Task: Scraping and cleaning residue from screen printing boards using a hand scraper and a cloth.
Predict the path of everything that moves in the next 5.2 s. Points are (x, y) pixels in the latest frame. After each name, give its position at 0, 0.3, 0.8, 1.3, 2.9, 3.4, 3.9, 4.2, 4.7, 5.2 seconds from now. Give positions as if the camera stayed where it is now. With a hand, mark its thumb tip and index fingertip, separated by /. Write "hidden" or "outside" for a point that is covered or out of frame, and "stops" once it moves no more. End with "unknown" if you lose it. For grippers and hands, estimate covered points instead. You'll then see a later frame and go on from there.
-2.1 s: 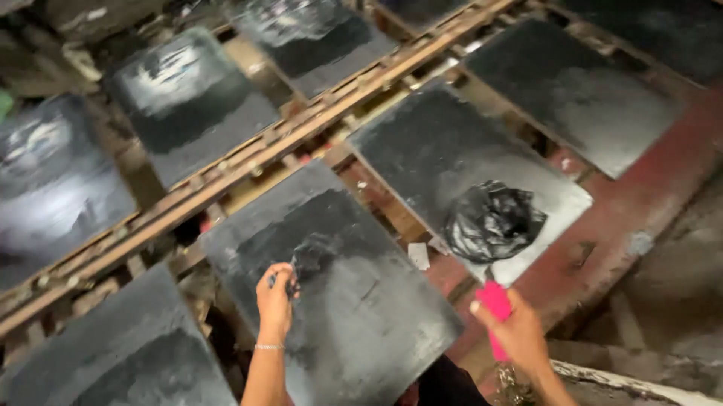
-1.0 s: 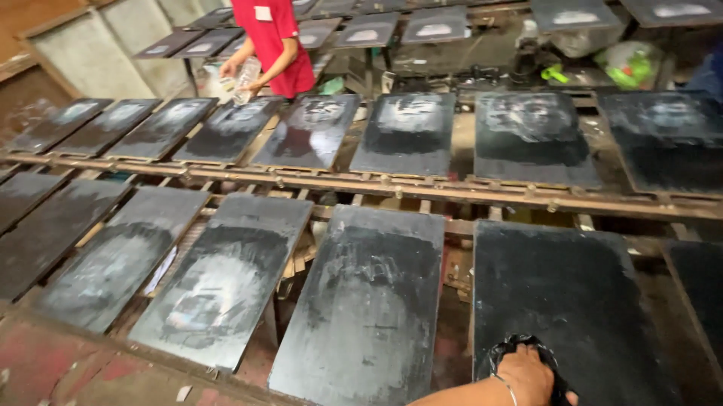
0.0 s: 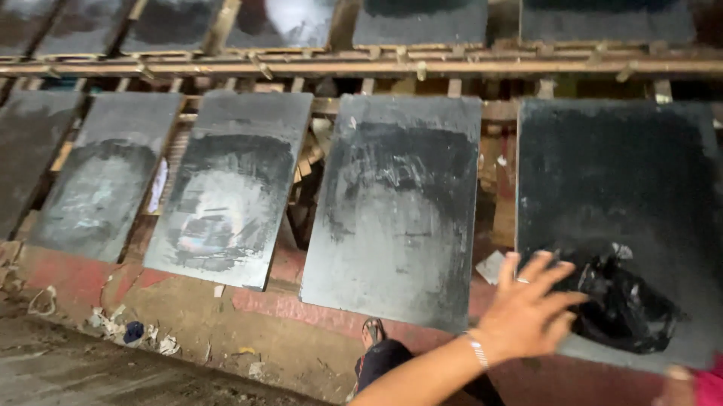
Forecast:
scraper with pink cloth-wrapped handle: hidden (458, 324) (455, 266) (434, 206) hidden hidden (410, 255) (472, 292) (644, 327) (522, 247)
left hand: (563, 315)/(578, 297) (380, 290)/(387, 278) (314, 279)/(323, 273) (306, 249)/(312, 241) (358, 133)/(349, 111) (351, 139)/(355, 138) (396, 230)/(397, 232) (460, 261)/(459, 264) (593, 284)/(600, 289) (487, 233)/(501, 218)

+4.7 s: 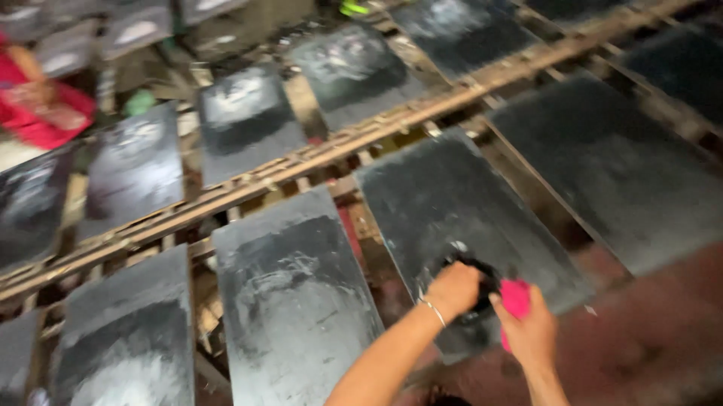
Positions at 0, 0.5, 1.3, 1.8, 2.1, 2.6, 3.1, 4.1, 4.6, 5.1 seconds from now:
scraper with pink cloth-wrapped handle: (514, 300) (402, 291) (318, 216) (282, 229) (241, 247) (235, 268) (351, 259) (520, 291) (519, 289) (453, 296)
black plastic bag: (469, 288) (469, 288) (469, 288) (469, 288) (469, 288) (469, 288) (469, 288) (464, 281) (460, 285) (380, 328)
left hand: (471, 287)/(478, 287) (373, 295)/(376, 277) (220, 274)/(210, 264) (215, 268)/(216, 259) (216, 267)/(216, 259) (208, 256)/(212, 258) (332, 246)/(335, 247) (467, 292)/(471, 290) (412, 286)/(393, 271) (254, 339)/(262, 348)
right hand: (495, 298)/(516, 297) (406, 298)/(402, 264) (325, 214)/(320, 213) (290, 228)/(280, 228) (249, 247)/(239, 250) (249, 268)/(221, 259) (367, 269)/(344, 239) (494, 285)/(507, 278) (491, 281)/(494, 281) (433, 273)/(438, 289)

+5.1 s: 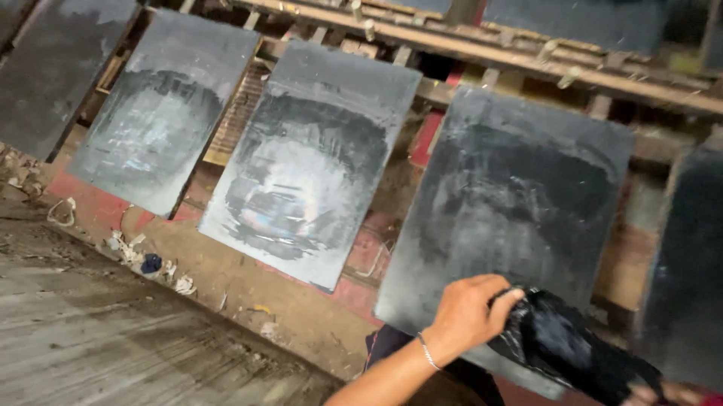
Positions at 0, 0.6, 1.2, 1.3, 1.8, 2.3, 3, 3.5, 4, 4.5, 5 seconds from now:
scraper with pink cloth-wrapped handle: (691, 399) (513, 376) (314, 319) (309, 307) (304, 271) (281, 268) (293, 295) (271, 273) (238, 253) (189, 231) (176, 231)
black plastic bag: (565, 341) (466, 317) (488, 319) stops
left hand: (518, 292)/(506, 299) (408, 272)/(407, 272) (284, 308)/(294, 307) (265, 303)/(277, 301) (188, 270)/(199, 270) (192, 248)/(200, 254) (294, 293)/(308, 305) (285, 274)/(285, 286) (249, 251)/(253, 261) (218, 238)/(219, 249) (203, 241)/(198, 250)
right hand: (688, 356)/(670, 371) (490, 355)/(510, 347) (314, 324)/(327, 296) (307, 314)/(317, 289) (295, 285)/(304, 269) (272, 277)/(283, 265) (288, 307)/(294, 286) (266, 288)/(272, 268) (230, 264)/(240, 249) (174, 241)/(197, 225) (157, 234)/(183, 236)

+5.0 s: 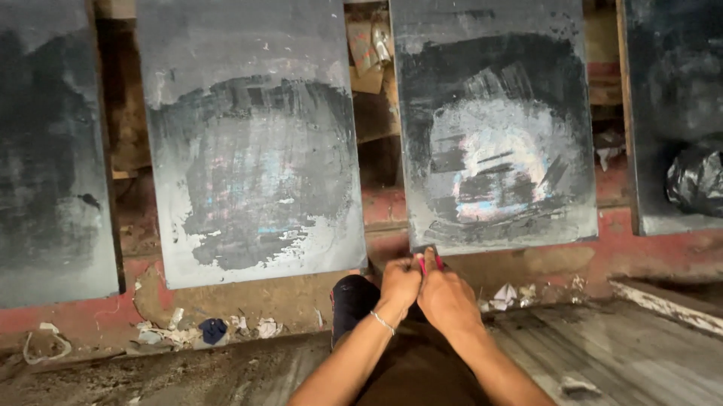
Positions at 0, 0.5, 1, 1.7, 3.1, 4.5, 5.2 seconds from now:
scraper with pink cloth-wrapped handle: (428, 262) (417, 176) (439, 73) (458, 246) (479, 225) (473, 69) (495, 241)
left hand: (420, 257)/(423, 269) (413, 177)/(418, 189) (431, 74)/(436, 94) (445, 247)/(447, 263) (468, 229)/(474, 244) (454, 88)/(453, 101) (486, 224)/(473, 247)
right hand: (422, 276)/(428, 263) (408, 182)/(419, 188) (444, 83)/(439, 63) (456, 262)/(459, 235) (480, 242)/(479, 213) (463, 90)/(458, 102) (502, 254)/(502, 226)

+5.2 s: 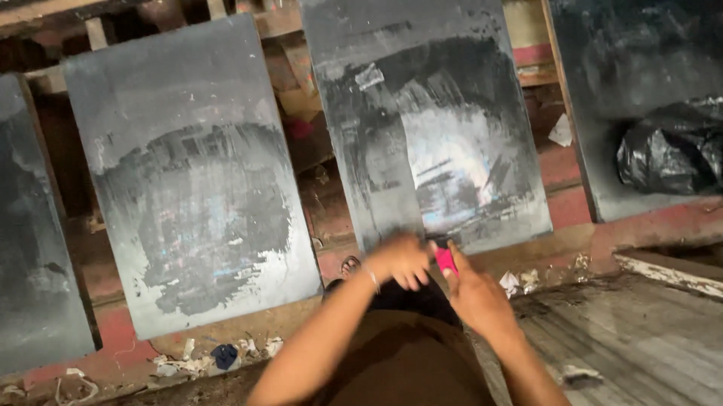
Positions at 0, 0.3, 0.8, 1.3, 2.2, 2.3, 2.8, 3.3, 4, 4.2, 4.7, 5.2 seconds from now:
scraper with pink cloth-wrapped handle: (444, 258) (447, 268) (440, 236) (421, 143) (465, 189) (481, 207) (474, 283) (475, 279) (472, 231) (458, 188) (430, 105) (466, 200)
left hand: (435, 241)/(429, 264) (442, 266)/(451, 272) (432, 237)/(439, 243) (410, 155)/(416, 166) (390, 104)/(401, 119) (389, 127)/(396, 141) (456, 253)/(470, 267) (462, 275)/(469, 281) (458, 222)/(461, 231) (454, 182)/(462, 193) (434, 92)/(438, 107) (402, 102)/(406, 106)
right hand: (450, 272)/(450, 241) (445, 289)/(450, 261) (433, 251)/(436, 238) (417, 150)/(423, 152) (458, 189)/(454, 172) (477, 202)/(469, 191) (481, 302)/(474, 263) (474, 305)/(471, 265) (465, 253)/(461, 231) (453, 209)/(452, 207) (438, 123)/(428, 97) (472, 222)/(461, 186)

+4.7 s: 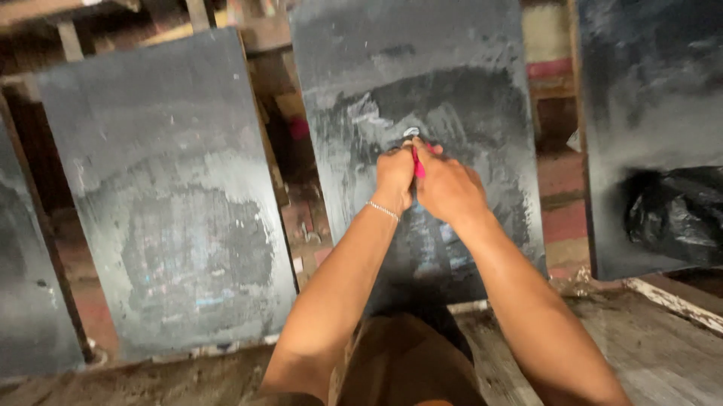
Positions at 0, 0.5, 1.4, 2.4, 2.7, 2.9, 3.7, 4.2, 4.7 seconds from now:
scraper with pink cloth-wrapped handle: (418, 160) (447, 266) (441, 310) (407, 158) (415, 187) (430, 227) (474, 322) (470, 263) (434, 148)
left hand: (426, 140)/(431, 151) (391, 148)/(397, 148) (435, 295)/(440, 299) (406, 154)/(413, 166) (418, 155)/(423, 158) (398, 153)/(403, 155) (465, 310)/(473, 318) (452, 251)/(459, 257) (426, 148)/(435, 158)
right hand: (424, 184)/(418, 148) (450, 292)/(444, 248) (430, 337)/(431, 335) (404, 180)/(406, 157) (421, 211)/(416, 171) (436, 252)/(433, 211) (467, 350)/(473, 304) (461, 281)/(458, 287) (434, 173)/(429, 143)

